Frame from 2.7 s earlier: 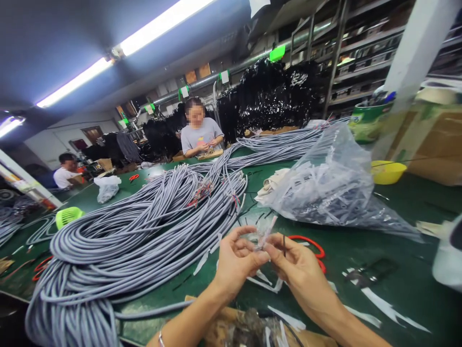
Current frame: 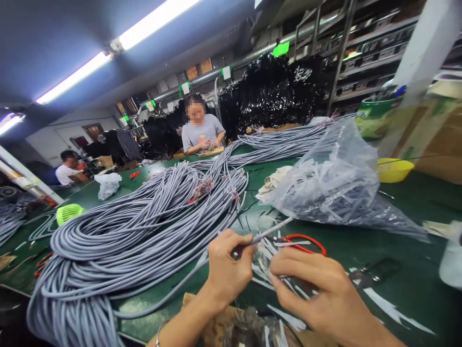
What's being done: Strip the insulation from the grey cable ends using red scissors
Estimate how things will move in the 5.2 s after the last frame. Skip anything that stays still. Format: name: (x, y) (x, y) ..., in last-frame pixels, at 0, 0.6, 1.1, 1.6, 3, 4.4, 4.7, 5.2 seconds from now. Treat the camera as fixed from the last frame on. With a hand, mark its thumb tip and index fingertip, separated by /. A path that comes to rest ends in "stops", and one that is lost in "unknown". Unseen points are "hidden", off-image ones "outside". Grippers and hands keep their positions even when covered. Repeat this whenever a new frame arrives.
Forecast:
grey cable: (253, 241) (257, 245) (259, 250) (244, 231) (236, 242) (243, 238) (267, 249) (254, 241)
left hand: (250, 242)/(258, 245) (250, 244)/(260, 248) (260, 251)/(265, 242) (252, 232)/(250, 229) (239, 217)/(231, 225) (256, 236)/(253, 256) (271, 248)/(279, 253) (259, 234)/(270, 243)
right hand: (273, 265)/(274, 279) (279, 241)/(282, 248) (271, 237)/(276, 252) (275, 292)/(283, 291) (268, 265)/(280, 285) (294, 220)/(294, 222) (279, 238)/(275, 243) (274, 248)/(258, 257)

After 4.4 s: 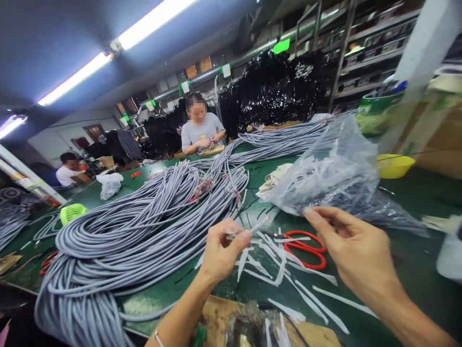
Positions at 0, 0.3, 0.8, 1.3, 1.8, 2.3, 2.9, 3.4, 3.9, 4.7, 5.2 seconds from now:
grey cable: (244, 234) (267, 245) (254, 237) (259, 241) (255, 240) (256, 240) (256, 241) (255, 242) (256, 243) (265, 257) (255, 250)
left hand: (256, 232)/(253, 252) (271, 244)/(279, 249) (259, 230)/(270, 239) (263, 234)/(272, 245) (258, 233)/(268, 244) (256, 233)/(268, 241) (258, 234)/(270, 242) (256, 234)/(270, 246) (258, 234)/(272, 247) (276, 254)/(278, 267) (263, 244)/(268, 251)
right hand: (293, 217)/(294, 219) (279, 234)/(275, 239) (274, 244)/(258, 253) (276, 244)/(274, 267) (270, 246)/(273, 274) (272, 244)/(277, 275) (273, 245)/(280, 276) (272, 243)/(281, 276) (274, 244)/(277, 276) (292, 256)/(276, 248) unknown

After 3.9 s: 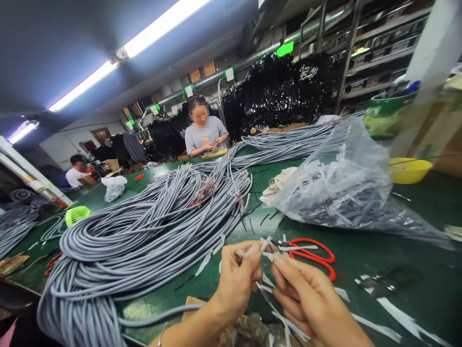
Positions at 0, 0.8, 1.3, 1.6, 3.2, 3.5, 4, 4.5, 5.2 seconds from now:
grey cable: (258, 251) (268, 266) (258, 259) (261, 261) (262, 265) (263, 269) (249, 248) (261, 253) (271, 258)
left hand: (259, 242)/(276, 256) (279, 263)/(282, 278) (266, 252)/(271, 260) (268, 257)/(270, 261) (268, 260)/(261, 286) (275, 263)/(274, 279) (256, 238)/(263, 250) (262, 252)/(272, 255) (269, 261)/(282, 256)
right hand: (276, 253)/(281, 287) (297, 266)/(280, 257) unknown

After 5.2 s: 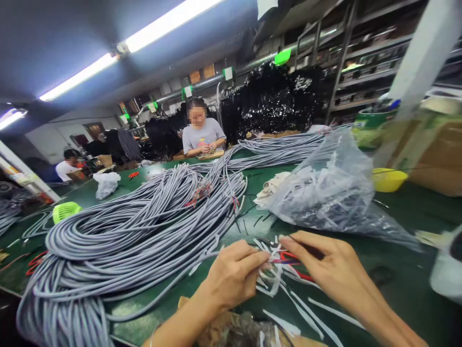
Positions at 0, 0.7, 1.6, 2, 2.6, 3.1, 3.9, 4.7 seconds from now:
grey cable: (266, 258) (245, 237) (231, 227) (233, 234) (233, 237) (256, 249) (255, 252) (247, 247)
red scissors: (292, 264) (292, 264) (279, 243) (269, 250) (285, 259) (292, 247) (288, 244) (279, 253)
left hand: (263, 261)/(276, 257) (253, 238)/(250, 235) (236, 224)/(238, 233) (238, 227)/(239, 239) (247, 229)/(242, 239) (269, 251)/(266, 237) (269, 244)/(263, 261) (252, 243)/(243, 243)
right hand: (278, 240)/(284, 260) (264, 279)/(258, 290) (276, 241)/(274, 241) (262, 248)/(266, 253) (259, 246)/(279, 260) (262, 244)/(280, 249) (262, 239)/(278, 243) (256, 245)/(270, 252)

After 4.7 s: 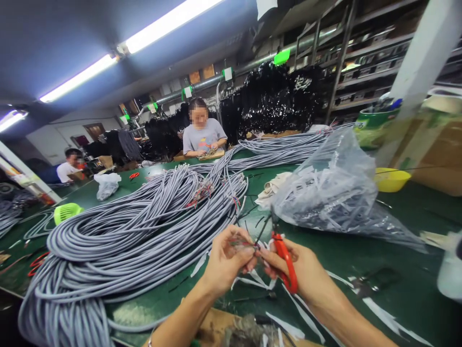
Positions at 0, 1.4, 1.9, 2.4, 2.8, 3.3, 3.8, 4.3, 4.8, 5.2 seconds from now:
grey cable: (249, 248) (226, 229) hidden hidden hidden hidden hidden hidden hidden hidden
grey cable: hidden hidden hidden hidden (186, 252) (269, 248) (283, 249) (284, 251) (274, 248) (268, 248)
red scissors: (282, 254) (297, 259) (301, 264) stops
thin dark metal pick: (256, 298) (256, 298) (247, 302) (257, 269) (264, 247) (340, 253) (372, 253) (389, 248) hidden hidden
left hand: (254, 244)/(245, 244) (237, 226)/(235, 235) unknown
right hand: (258, 246)/(272, 253) (282, 246)/(296, 261) (268, 288)/(264, 302) (271, 275)/(258, 280) (276, 259)/(267, 263) (291, 233)/(272, 229) (301, 234)/(297, 240) (312, 227)/(302, 235) (294, 237)/(289, 233) (292, 249)/(284, 256)

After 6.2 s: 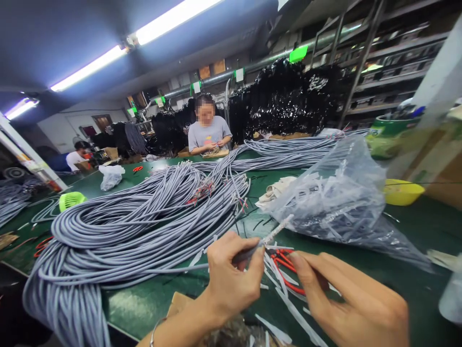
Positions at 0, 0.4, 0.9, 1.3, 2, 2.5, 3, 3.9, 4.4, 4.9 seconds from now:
grey cable: (254, 250) (265, 252) (257, 249) (262, 252) (262, 255) (263, 253) (266, 254) (263, 254) (256, 248) (262, 253)
left hand: (261, 248)/(267, 249) (268, 257)/(273, 252) (261, 243)/(268, 250) (269, 249)/(275, 258) (268, 256)/(273, 255) (266, 253)/(271, 253) (268, 258)/(275, 256) (271, 252)/(277, 258) (264, 246)/(272, 257) (270, 252)/(277, 257)
right hand: (294, 261)/(287, 266) (291, 261)/(283, 267) (286, 285)/(279, 292) (286, 254)/(280, 259) (288, 260)/(283, 264) (292, 258)/(286, 261) (293, 256)/(285, 260) (291, 253)/(285, 258) (282, 289)/(276, 304) (288, 253)/(285, 259)

